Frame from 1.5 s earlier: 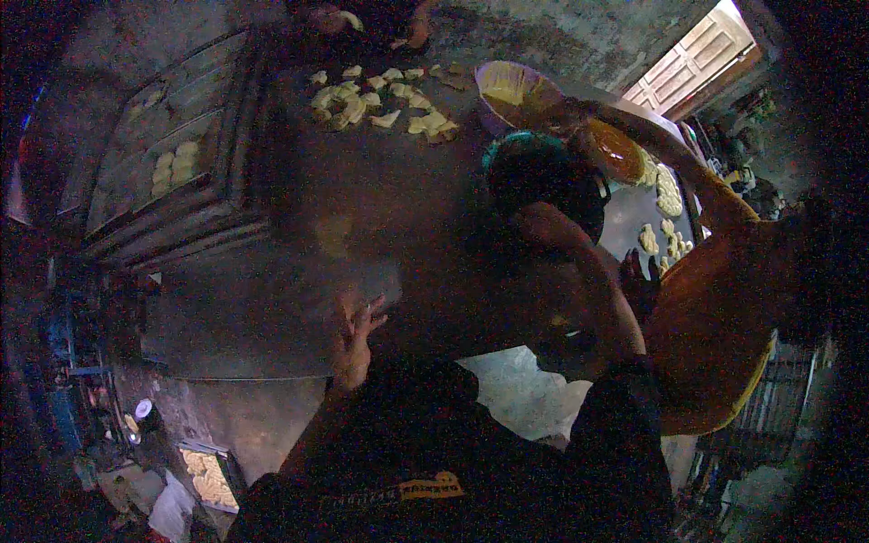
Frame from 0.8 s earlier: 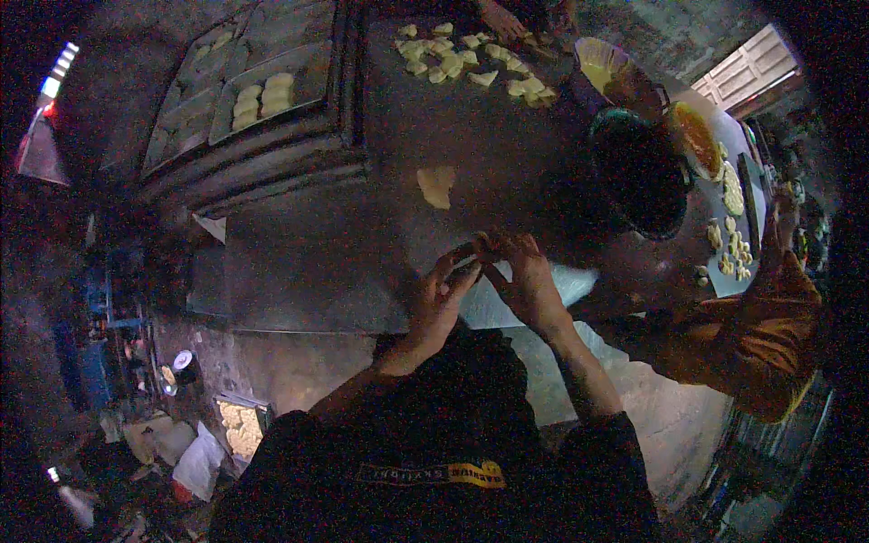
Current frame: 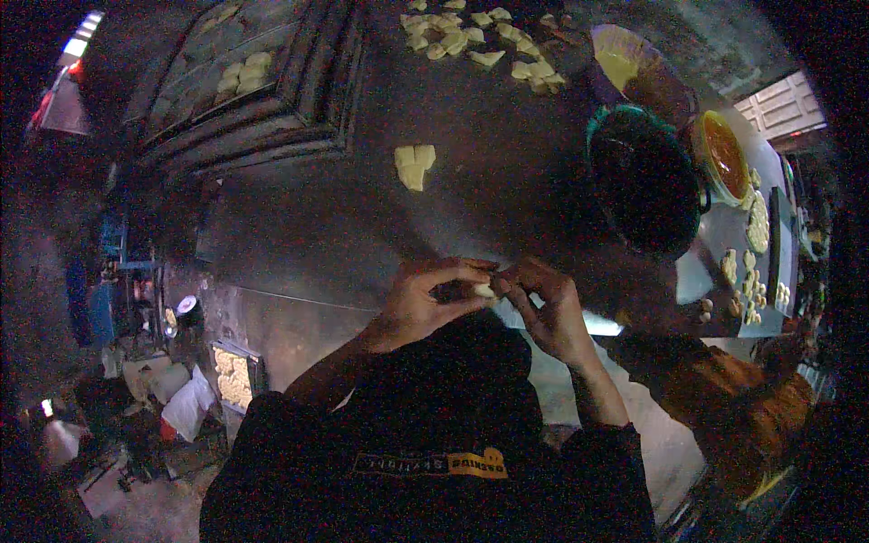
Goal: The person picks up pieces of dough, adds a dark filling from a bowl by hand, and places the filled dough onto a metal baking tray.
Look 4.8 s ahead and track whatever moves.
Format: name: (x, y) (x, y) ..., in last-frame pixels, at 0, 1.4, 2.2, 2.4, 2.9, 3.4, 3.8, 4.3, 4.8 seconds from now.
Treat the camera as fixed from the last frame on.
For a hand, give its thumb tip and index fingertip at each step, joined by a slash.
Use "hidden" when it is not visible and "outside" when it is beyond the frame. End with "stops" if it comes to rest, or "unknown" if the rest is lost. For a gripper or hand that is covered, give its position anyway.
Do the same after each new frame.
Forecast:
pale dough piece: (485, 289) (446, 269) (424, 272) stops
pale dough piece: (413, 178) (413, 178) (466, 167) (448, 170) (507, 269) (526, 350) (737, 155) (724, 143) (634, 156)
left hand: (482, 291)/(485, 277) (428, 257)/(421, 226) (466, 178)/(463, 153) (467, 199)/(460, 170) (482, 270)/(492, 243) (536, 367)/(568, 327) (526, 300)/(494, 218) (426, 272)/(400, 235) (472, 275)/(481, 252)
right hand: (505, 292)/(501, 278) (458, 290)/(453, 259) (475, 207)/(470, 206) (479, 264)/(476, 256) (509, 275)/(530, 250) (526, 346)/(524, 323) (702, 161)/(706, 156) (726, 139)/(730, 141) (675, 176)/(666, 173)

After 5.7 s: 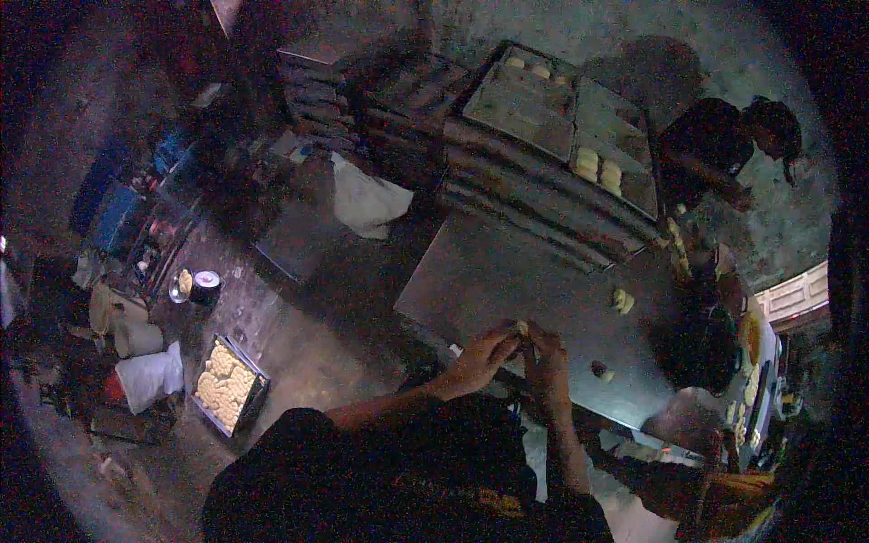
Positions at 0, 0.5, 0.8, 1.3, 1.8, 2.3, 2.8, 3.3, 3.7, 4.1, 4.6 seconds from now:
pale dough piece: (521, 330) (509, 358) (521, 369) (523, 389) (571, 402) (589, 349) (585, 352) (599, 353) (612, 354) (625, 355) (625, 355)
pale dough piece: (626, 304) (626, 304) (626, 304) (626, 304) (626, 304) (626, 304) (626, 304) (603, 293) (631, 352) (671, 405) (720, 357)
left hand: (512, 349)/(517, 328) (511, 354)/(518, 345) (515, 374)/(520, 359) (526, 379)/(540, 377) (567, 393)/(567, 390) (580, 364)/(579, 346) (577, 396)/(585, 374) (604, 352)/(614, 325) (594, 327)/(608, 309) (662, 423)/(671, 415) (658, 399)/(667, 383)
right hand: (525, 348)/(525, 326) (511, 382)/(518, 364) (532, 375)/(533, 366) (532, 396)/(540, 385) (574, 409)/(577, 398) (592, 355)/(591, 343) (587, 357)/(586, 341) (595, 302)/(597, 293) (610, 363)/(620, 349) (626, 416)/(634, 406) (697, 359)/(691, 355)

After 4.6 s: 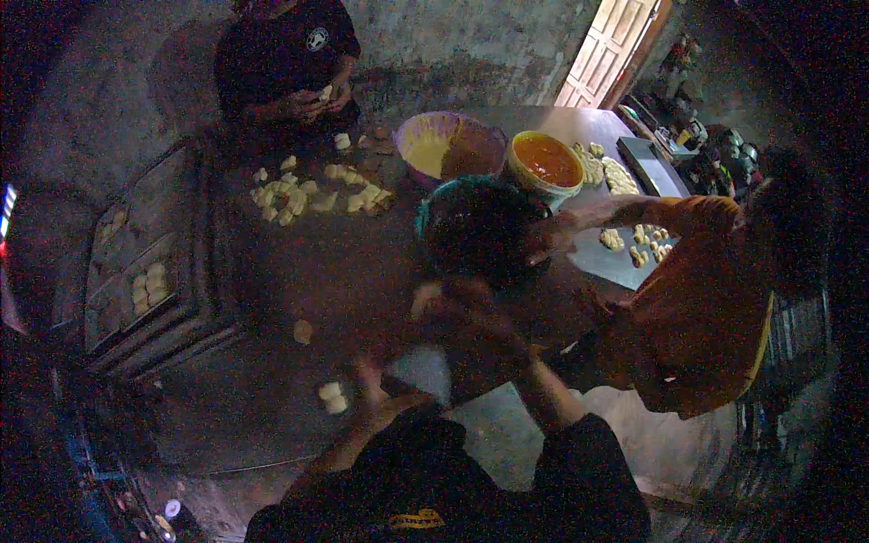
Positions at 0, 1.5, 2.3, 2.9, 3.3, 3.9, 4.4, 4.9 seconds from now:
pale dough piece: (335, 405) (335, 405) (335, 405) (335, 405) (335, 405) (335, 405) (313, 410) (284, 417)
pale dough piece: (330, 391) (330, 391) (330, 391) (330, 391) (330, 391) (330, 391) (298, 400) (260, 409)
pale dough piece: (428, 299) (315, 395) (313, 416) (356, 388) (371, 398) (337, 365) (287, 385) (218, 409)
left hand: (415, 391)/(416, 363) (325, 386)/(333, 369) (336, 408)/(339, 395) (358, 387)/(375, 384) (395, 411)/(385, 394) (320, 399)/(312, 381) (304, 418)/(304, 401) (265, 420)/(266, 407)
right hand: (433, 303)/(429, 300) (342, 358)/(339, 362) (360, 420)/(353, 408) (387, 392)/(374, 381) (395, 402)/(385, 391) (355, 363)/(343, 353) (391, 390)/(370, 373) (295, 424)/(268, 405)

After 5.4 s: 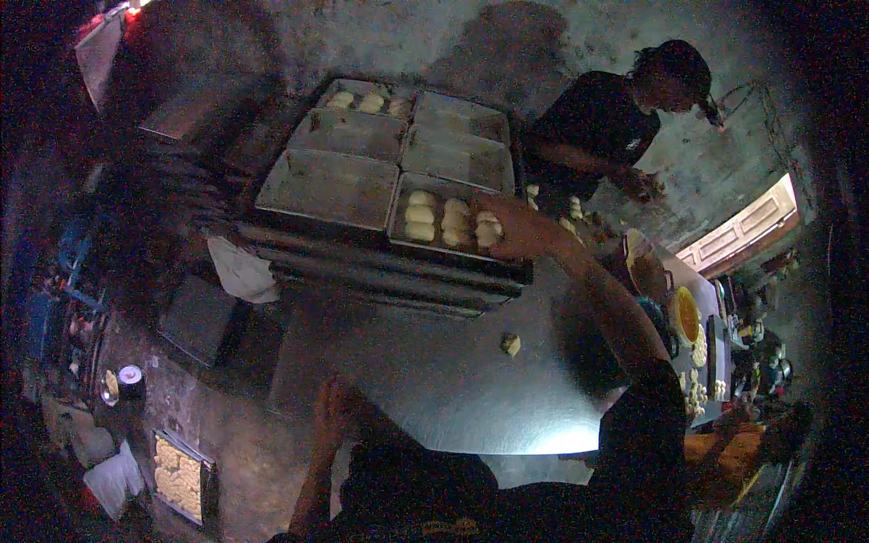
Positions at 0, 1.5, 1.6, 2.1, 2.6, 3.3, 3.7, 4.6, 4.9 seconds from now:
pale dough piece: (487, 239) hidden hidden hidden (459, 253) stops
pale dough piece: (487, 228) hidden hidden hidden (459, 239) stops
pale dough piece: (486, 217) hidden hidden hidden (459, 225) stops
pale dough piece: (512, 345) hidden (631, 427) (670, 308) (661, 297) (543, 403) (499, 415) (542, 429) (574, 430)
left hand: (344, 394)/(347, 381) (604, 445)/(619, 424) (613, 447)/(633, 419) (613, 417)/(576, 356) (532, 412)/(501, 377) (504, 415)/(503, 399) (471, 416)/(468, 400) (514, 419)/(518, 418) (552, 442)/(552, 422)
right hand: (485, 252)/(471, 211) (575, 441)/(581, 425) (593, 439)/(599, 420) (665, 307)/(663, 300) (656, 292)/(658, 291) (548, 398)/(538, 387) (504, 424)/(499, 403) (530, 434)/(529, 416) (548, 439)/(548, 429)

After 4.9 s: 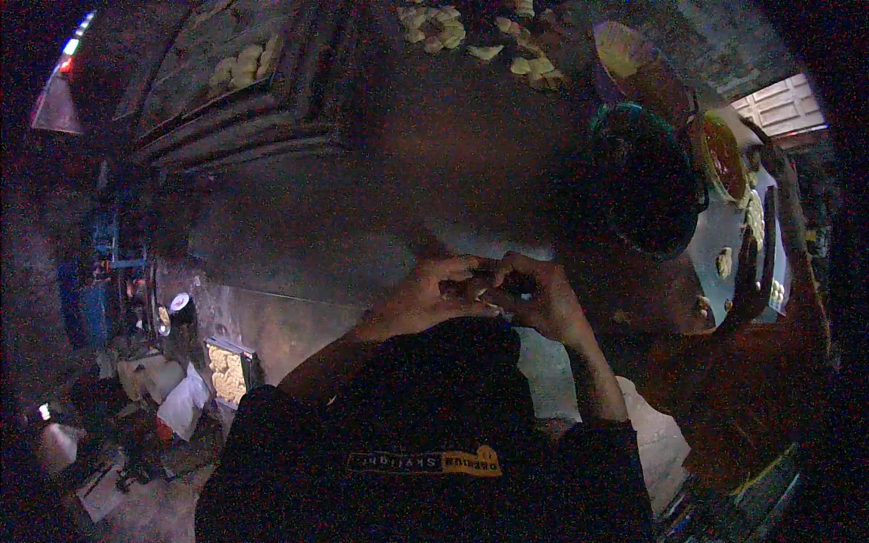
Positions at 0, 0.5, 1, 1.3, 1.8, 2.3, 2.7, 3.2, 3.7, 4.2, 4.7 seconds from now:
pale dough piece: (483, 288) (481, 231) (461, 212) (454, 217) (443, 226) stops
pale dough piece: (485, 53) (485, 53) (485, 53) (485, 53) (484, 106) (481, 191) (589, 280) (584, 290) (603, 187) (544, 236) (428, 216)
left hand: (487, 305)/(498, 273) (466, 243)/(468, 231) (443, 253)/(445, 222) (461, 258)/(468, 226) (441, 265)/(438, 233) (481, 216)/(478, 194) (583, 304)/(599, 272) (591, 319)/(607, 266) (555, 202)/(555, 201) (513, 229)/(528, 223) (422, 248)/(425, 221)
right hand: (492, 300)/(491, 284) (497, 281)/(481, 258) (463, 232)/(464, 206) (518, 181)/(522, 166) (514, 122)/(514, 107) (492, 221)/(492, 196) (577, 300)/(608, 273) (590, 291)/(577, 288) (609, 183)/(608, 191) (560, 222)/(546, 221) (448, 228)/(438, 204)

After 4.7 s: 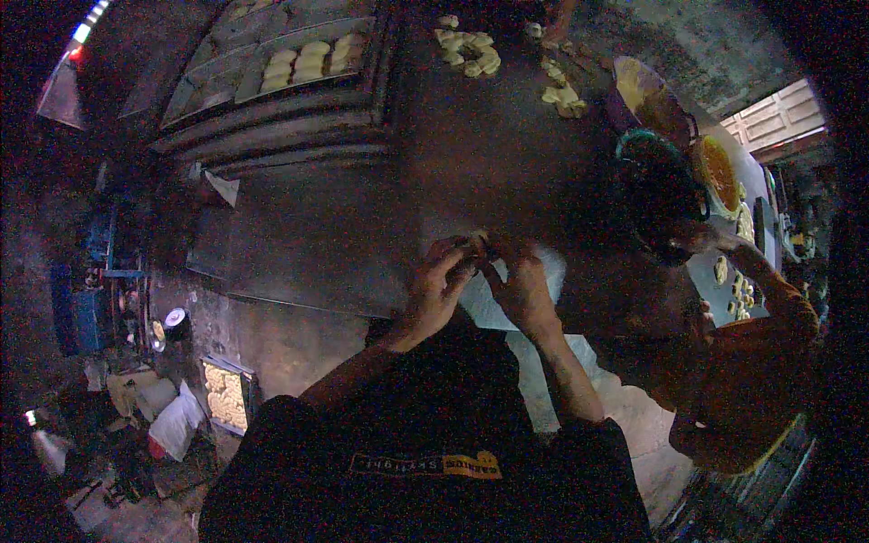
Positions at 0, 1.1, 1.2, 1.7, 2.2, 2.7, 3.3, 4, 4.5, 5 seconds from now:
pale dough piece: (477, 247) (527, 289) (538, 285) (548, 303) (513, 294) (508, 262) (495, 252) stops
pale dough piece: hidden hidden hidden hidden hidden hidden (510, 58) (491, 265) (580, 256) (658, 248)
left hand: (462, 274)/(464, 248) (495, 280)/(501, 278) (499, 276)/(508, 276) (513, 316)/(506, 294) (489, 285)/(477, 257) (435, 290)/(427, 259) (364, 292)/(366, 273) (473, 262)/(483, 250) (601, 346)/(620, 339) (648, 325)/(630, 218)
right hand: (492, 258)/(483, 235) (517, 299)/(516, 279) (526, 299)/(525, 282) (534, 304)/(529, 296) (500, 289)/(488, 273) (501, 281)/(492, 258) (492, 70)/(497, 62) (493, 273)/(494, 254) (583, 342)/(594, 318) (669, 254)/(658, 250)

